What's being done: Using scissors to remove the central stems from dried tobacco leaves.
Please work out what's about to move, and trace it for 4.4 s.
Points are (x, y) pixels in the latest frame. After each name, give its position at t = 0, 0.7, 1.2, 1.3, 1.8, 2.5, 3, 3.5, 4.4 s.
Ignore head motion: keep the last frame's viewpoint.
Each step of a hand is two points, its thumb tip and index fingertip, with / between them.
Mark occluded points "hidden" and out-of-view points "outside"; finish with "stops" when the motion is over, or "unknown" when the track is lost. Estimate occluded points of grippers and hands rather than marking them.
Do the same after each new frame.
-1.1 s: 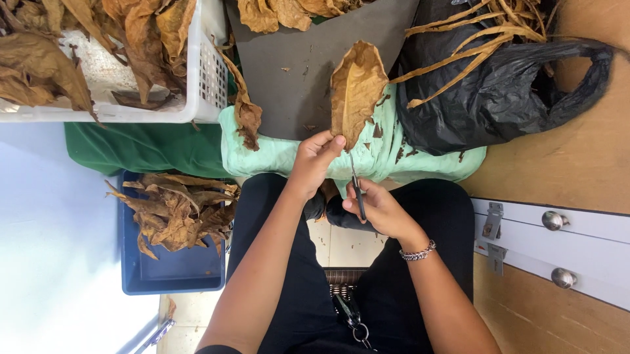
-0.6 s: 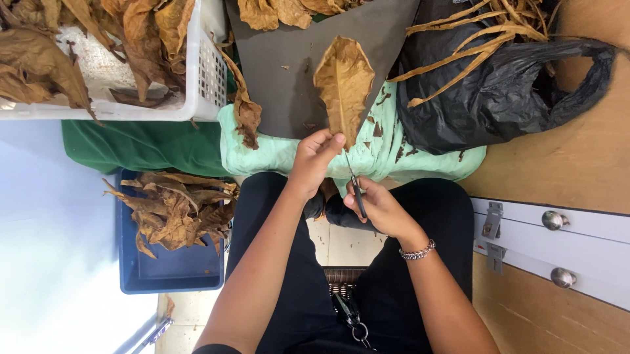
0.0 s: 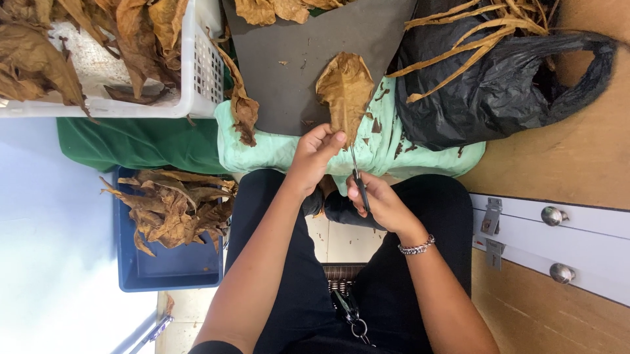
dried brown tobacco leaf: (345, 94) (339, 91) (338, 91) (338, 90) (333, 89) (357, 98) (338, 95) (338, 95) (332, 96)
left hand: (347, 134)/(346, 134) (339, 132)/(344, 128) (333, 129)/(336, 129) (333, 127)/(335, 128) (346, 129)/(345, 129) (350, 137)/(348, 137) (354, 135)/(355, 138) (350, 136)/(354, 139) (351, 136)/(347, 140)

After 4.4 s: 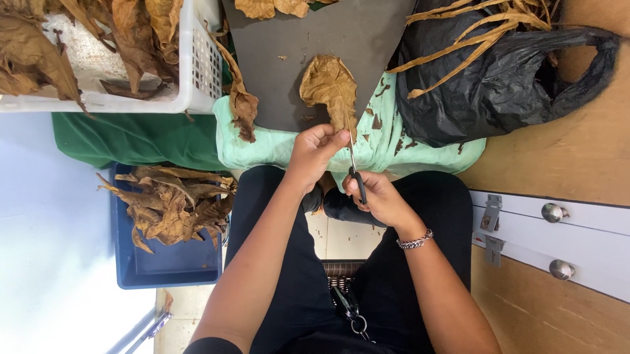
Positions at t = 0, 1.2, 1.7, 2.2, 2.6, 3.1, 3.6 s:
dried brown tobacco leaf: (332, 91) (333, 93) (340, 92) (335, 97) (334, 95) (334, 93) (354, 93)
left hand: (351, 132)/(347, 136) (360, 143)/(349, 140) (347, 136)/(346, 142) (350, 141)/(348, 147) (354, 137)/(350, 143) (351, 133)/(349, 139) (359, 142)/(357, 146)
right hand: (345, 179)/(347, 194) (351, 177)/(350, 194) (352, 175)/(351, 193) (356, 175)/(352, 191) (355, 176)/(351, 193) (363, 177)/(357, 194) (360, 176)/(357, 191)

